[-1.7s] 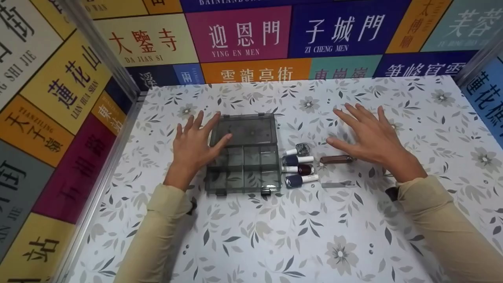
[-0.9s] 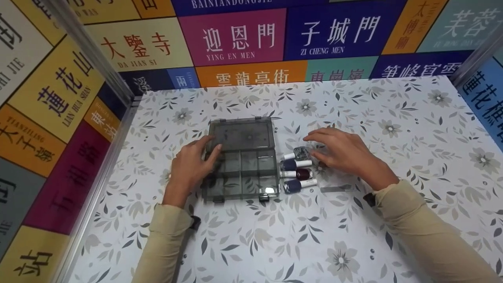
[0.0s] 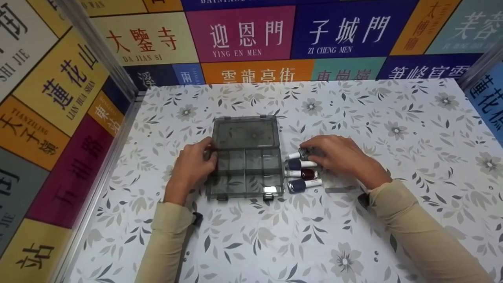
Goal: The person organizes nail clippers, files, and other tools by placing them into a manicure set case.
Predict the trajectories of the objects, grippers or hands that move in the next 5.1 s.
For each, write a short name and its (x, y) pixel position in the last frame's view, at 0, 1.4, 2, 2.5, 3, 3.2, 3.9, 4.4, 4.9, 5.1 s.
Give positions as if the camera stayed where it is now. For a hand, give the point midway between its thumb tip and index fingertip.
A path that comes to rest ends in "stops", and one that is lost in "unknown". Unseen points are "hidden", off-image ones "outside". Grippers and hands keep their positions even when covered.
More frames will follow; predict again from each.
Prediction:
gray glitter nail polish bottle: (303, 153) (289, 147) (273, 150) (268, 152) (268, 153) (269, 153) (264, 162) stops
right hand: (310, 149) (295, 144) (280, 147) (275, 147) (276, 150) (276, 150) (287, 145) (302, 151) (299, 159) (297, 160)

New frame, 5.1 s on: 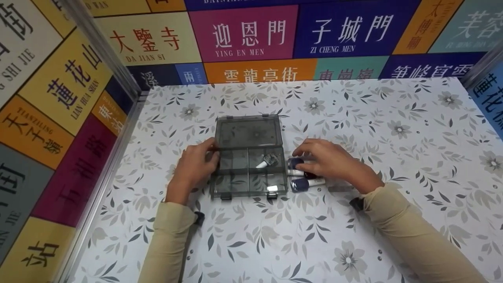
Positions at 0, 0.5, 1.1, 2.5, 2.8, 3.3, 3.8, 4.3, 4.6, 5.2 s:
navy nail polish bottle with white cap: (299, 163) (298, 160) (297, 161) (288, 154) (283, 156) (274, 157) (267, 159) (262, 159) stops
right hand: (300, 159) (297, 159) (298, 158) (287, 151) (282, 152) (273, 155) (266, 157) (261, 157) (260, 159) (269, 154)

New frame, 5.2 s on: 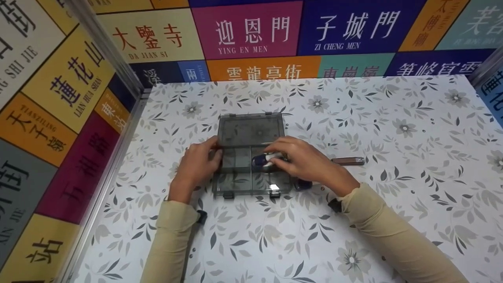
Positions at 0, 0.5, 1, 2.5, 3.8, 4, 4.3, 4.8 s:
brown metal nail clipper: (347, 161) (347, 161) hidden (345, 161) (344, 160) (342, 158) (335, 157) (323, 155)
right hand: (272, 153) (285, 150) (302, 150) (337, 159) (349, 158) (345, 157) (339, 155) (327, 152)

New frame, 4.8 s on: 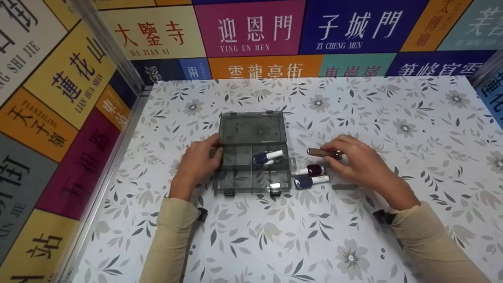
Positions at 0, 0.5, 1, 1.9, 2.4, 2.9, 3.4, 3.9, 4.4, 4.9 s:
brown metal nail clipper: (324, 153) (310, 151) (301, 151) (286, 148) (277, 148) (268, 149) (257, 150) (249, 154) (243, 157) (237, 160)
right hand: (328, 151) (314, 148) (305, 148) (290, 146) (281, 145) (271, 146) (261, 147) (253, 152) (247, 154) (242, 157)

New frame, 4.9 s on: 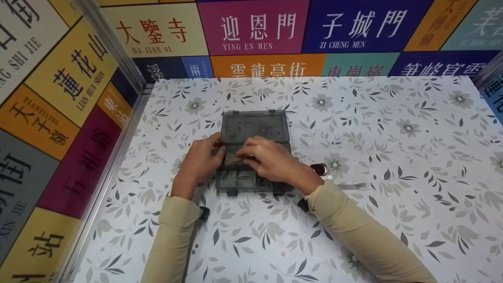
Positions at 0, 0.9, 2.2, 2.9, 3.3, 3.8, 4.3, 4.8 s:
right hand: (245, 156) (247, 153) (289, 152) (312, 158) (327, 164) (339, 172) (348, 179) (353, 185)

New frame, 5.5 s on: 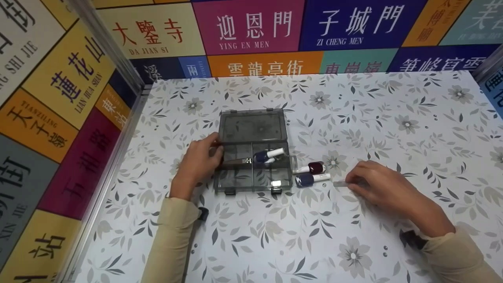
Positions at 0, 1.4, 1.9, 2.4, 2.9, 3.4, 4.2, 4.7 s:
silver nail file: (346, 184) (344, 177) (342, 175) (338, 174) (333, 173) (352, 169) (345, 170) (341, 170)
right hand: (352, 182) (352, 176) (350, 173) (345, 173) (340, 173) (352, 165) (351, 169) (346, 169)

